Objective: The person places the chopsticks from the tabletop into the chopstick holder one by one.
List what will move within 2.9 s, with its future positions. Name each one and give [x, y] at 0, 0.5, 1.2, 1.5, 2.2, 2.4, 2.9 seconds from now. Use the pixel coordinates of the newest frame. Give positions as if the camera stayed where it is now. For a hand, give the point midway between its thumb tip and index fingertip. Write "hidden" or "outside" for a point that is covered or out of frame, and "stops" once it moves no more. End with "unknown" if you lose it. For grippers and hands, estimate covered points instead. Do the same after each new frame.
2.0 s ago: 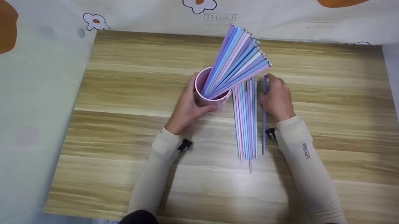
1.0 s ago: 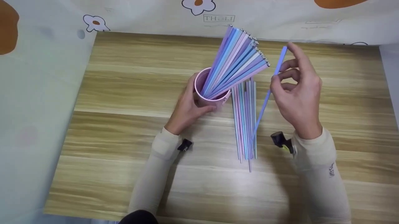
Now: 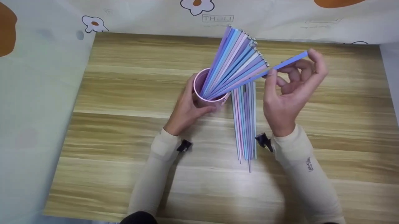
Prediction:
blue chopstick: [259, 75] [244, 80] [240, 83] stops
right hand: [287, 61] [263, 70] [271, 70] [274, 67] [255, 84] [254, 88] [256, 90]

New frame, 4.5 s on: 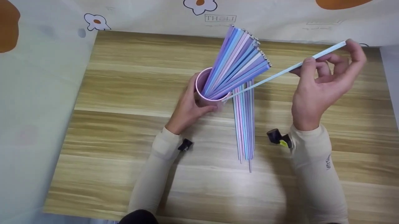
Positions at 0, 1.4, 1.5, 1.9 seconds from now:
pale mint chopstick: [284, 72] [240, 82] stops
right hand: [325, 52] [254, 72] [252, 72] [267, 67]

